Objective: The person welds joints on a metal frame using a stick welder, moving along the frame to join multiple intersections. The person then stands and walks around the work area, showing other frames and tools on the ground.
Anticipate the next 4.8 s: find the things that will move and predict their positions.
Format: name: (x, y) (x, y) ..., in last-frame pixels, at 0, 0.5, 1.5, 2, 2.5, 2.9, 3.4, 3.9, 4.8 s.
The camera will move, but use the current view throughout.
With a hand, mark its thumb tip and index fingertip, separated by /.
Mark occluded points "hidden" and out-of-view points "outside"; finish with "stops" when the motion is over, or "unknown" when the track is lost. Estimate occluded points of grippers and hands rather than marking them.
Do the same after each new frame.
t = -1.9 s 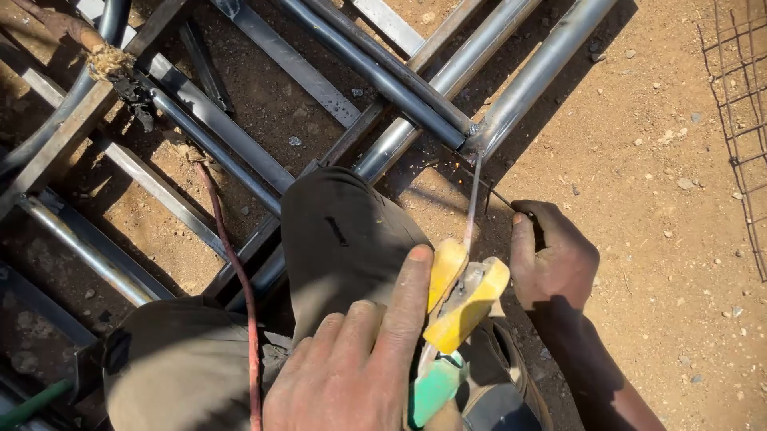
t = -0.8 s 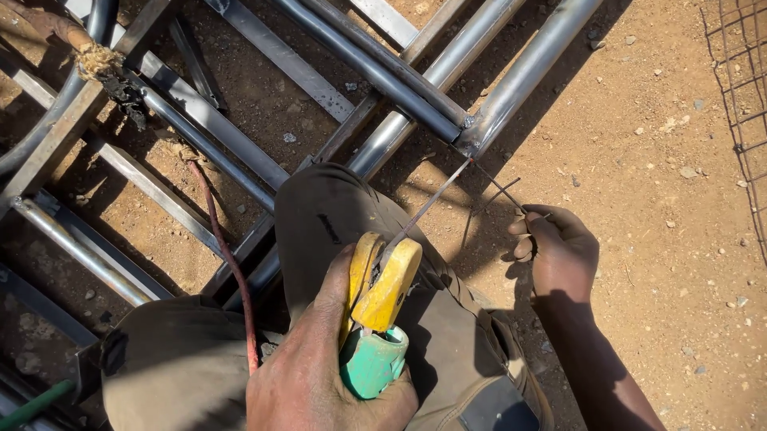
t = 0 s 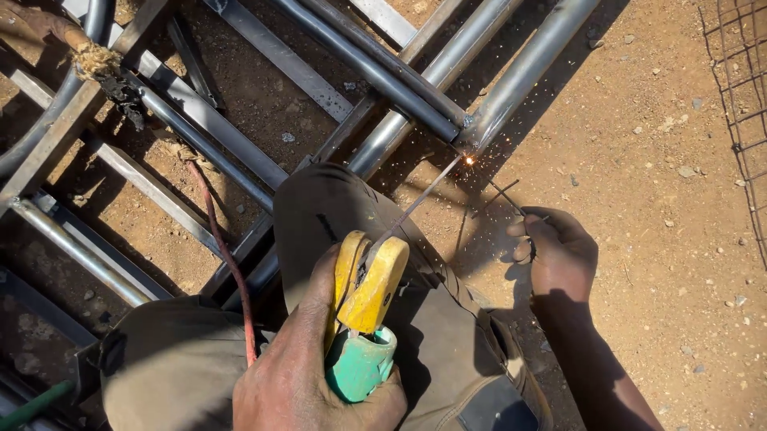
yellow and green electrode holder: (364, 321) (377, 318) (371, 312) (379, 304) (359, 310) (362, 308) stops
thin metal filler rod: (503, 193) (503, 194) (503, 201) (523, 196) (512, 190) (500, 186) (499, 185) (503, 186) (534, 176)
left hand: (395, 378)/(343, 237) (398, 377)/(354, 234) (390, 373)/(348, 232) (404, 347)/(352, 226) (389, 359)/(334, 227) (385, 359)/(329, 230) (387, 356)/(334, 229) (388, 358)/(336, 227) (390, 354)/(330, 225)
right hand: (529, 219)/(523, 209) (528, 223)/(524, 214) (540, 228)/(528, 217) (553, 228)/(546, 220) (536, 222)/(532, 210) (525, 216)/(523, 204) (525, 213)/(522, 204) (528, 215)/(527, 205) (545, 219)/(543, 203)

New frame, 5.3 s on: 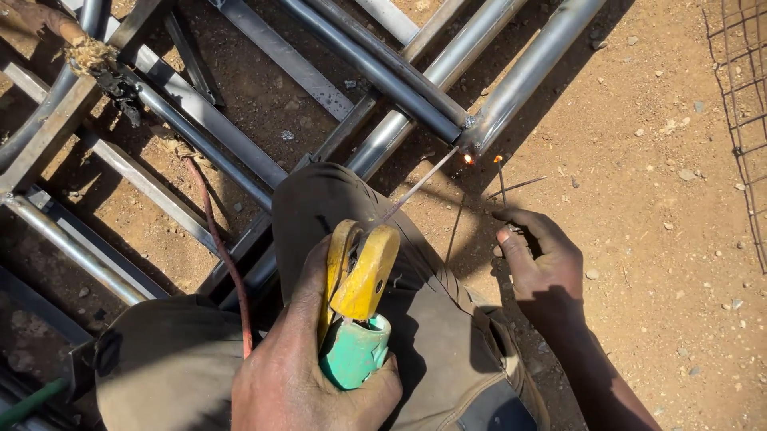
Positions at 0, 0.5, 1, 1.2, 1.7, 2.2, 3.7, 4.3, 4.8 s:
thin metal filler rod: (502, 189) (481, 190) (476, 191) (476, 192) (479, 192) (478, 194) (509, 181) (516, 183) (517, 182)
left hand: (385, 359)/(325, 229) (387, 354)/(329, 221) (387, 341)/(328, 207) (391, 337)/(327, 198) (387, 351)/(327, 220) (391, 337)/(325, 201) unknown
right hand: (513, 230)/(513, 208) (491, 233)/(493, 213) (488, 229)/(491, 210) (487, 227)/(491, 206) (495, 230)/(499, 211) (497, 228)/(503, 209) (514, 226)/(520, 208) (519, 225)/(526, 208) (520, 224)/(527, 207)

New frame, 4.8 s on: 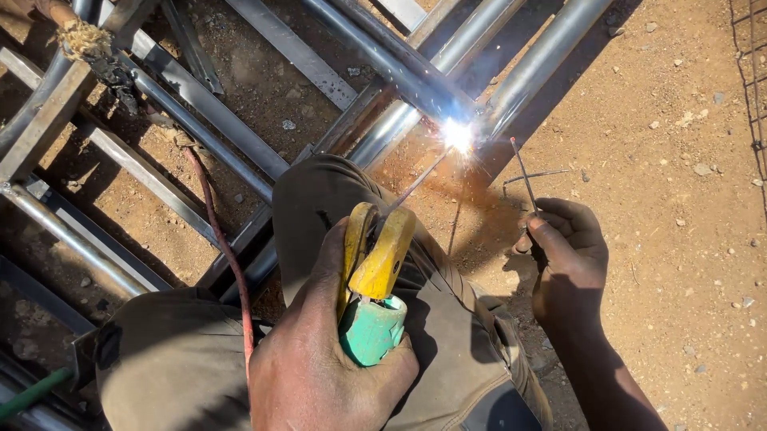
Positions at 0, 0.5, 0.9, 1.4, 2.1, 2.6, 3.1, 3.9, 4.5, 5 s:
yellow and green electrode holder: hidden hidden (382, 289) (386, 284) (376, 281) (385, 279) (389, 273) outside outside (236, 320)
thin metal filler rod: (526, 178) (527, 179) (509, 182) (508, 179) (507, 179) (502, 182) (509, 179) (518, 167) (465, 176) (542, 219)
right hand: (529, 223)/(536, 205) (536, 225)/(542, 209) (528, 224)/(529, 210) (527, 222)/(531, 207) (528, 221)/(532, 207) (531, 223)/(535, 211) (533, 223)/(541, 213) (545, 217)/(553, 204) (498, 223)/(507, 214) (576, 277)/(571, 253)

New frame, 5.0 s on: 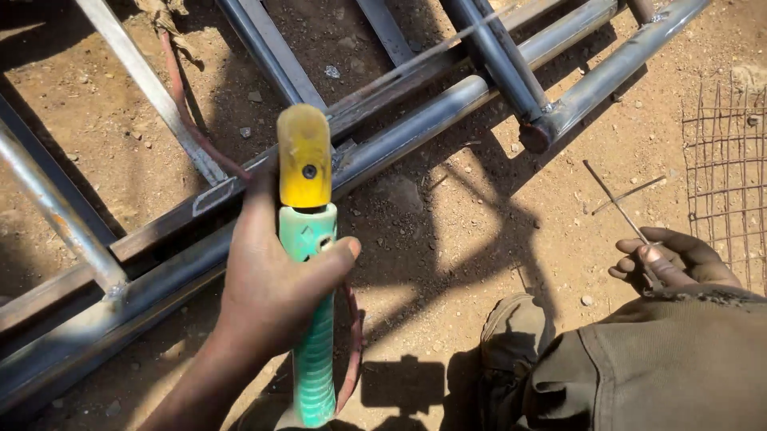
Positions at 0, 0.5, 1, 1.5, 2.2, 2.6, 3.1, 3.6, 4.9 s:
yellow and green electrode holder: (308, 221) (402, 256) (418, 260) (426, 259) (428, 255) (428, 254) (417, 254) (426, 254) (418, 263)
thin metal filler rod: (616, 204) (579, 133) (583, 111) (578, 109) (577, 108) (579, 107) (580, 110) stops
left hand: (349, 242)/(310, 170) (430, 290)/(392, 213) (441, 290)/(402, 211) (442, 288)/(412, 220) (443, 283)/(412, 226) (443, 287)/(412, 233) (438, 289)/(405, 240) (443, 289)/(410, 232) (433, 301)/(406, 257)
right hand: (648, 261)/(646, 237) (620, 154)/(620, 146) (636, 104)/(630, 100) (629, 97)/(622, 91) (627, 97)/(623, 90) (629, 98)/(623, 94) (626, 102)/(615, 98) (626, 102)/(613, 98) (625, 108)/(617, 106)

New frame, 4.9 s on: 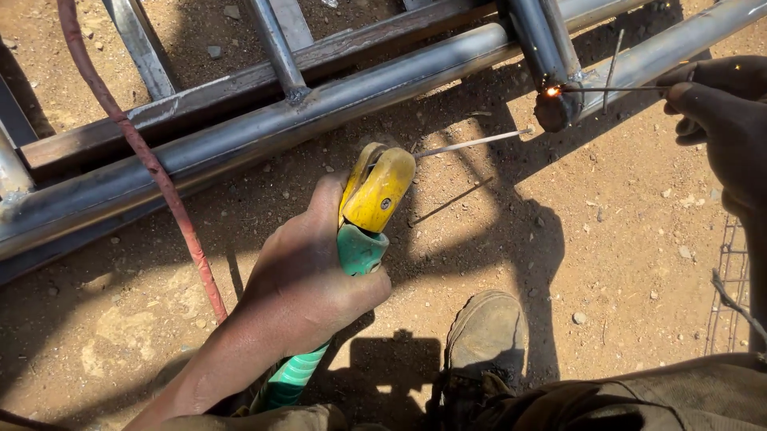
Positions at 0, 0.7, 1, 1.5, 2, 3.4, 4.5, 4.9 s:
yellow and green electrode holder: (364, 230) (378, 230) (377, 230) (382, 233) (357, 208) (377, 195) (383, 196) (377, 206)
left hand: (369, 278)/(354, 220) (384, 276)/(375, 209) (386, 277)/(372, 219) (392, 279)/(374, 235) (375, 255)/(351, 179) (389, 245)/(365, 135) (396, 242)/(370, 145) (391, 245)/(365, 139)
right hand: (675, 87)/(666, 84) (674, 95)/(663, 106) (671, 89)/(671, 91) (673, 91)/(665, 82) (672, 86)/(678, 81) (651, 73)/(657, 73) (653, 66)/(653, 69) (649, 66)/(650, 72)

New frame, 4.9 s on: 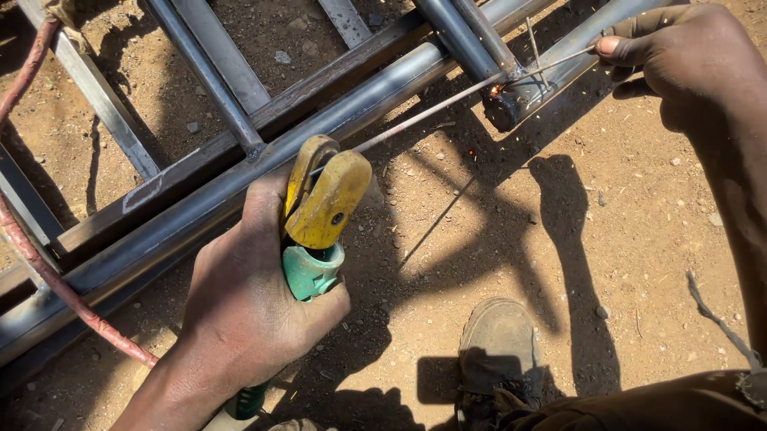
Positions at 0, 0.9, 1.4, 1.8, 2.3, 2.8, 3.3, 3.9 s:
yellow and green electrode holder: (314, 244) (311, 237) (305, 234) (319, 209) (334, 205) stops
left hand: (329, 279)/(296, 184) (326, 276)/(295, 165) (324, 270)/(285, 181) (333, 260)/(304, 129) (344, 259)/(323, 126) (346, 254)/(327, 117) (345, 258)/(323, 116) (348, 258)/(328, 125)
right hand: (593, 42)/(597, 48) (588, 39)/(603, 37) (578, 42)/(591, 35) (576, 42)/(592, 43) (595, 46)/(633, 38) (581, 43)/(608, 38) (587, 42)/(597, 41) (586, 25)/(602, 22)

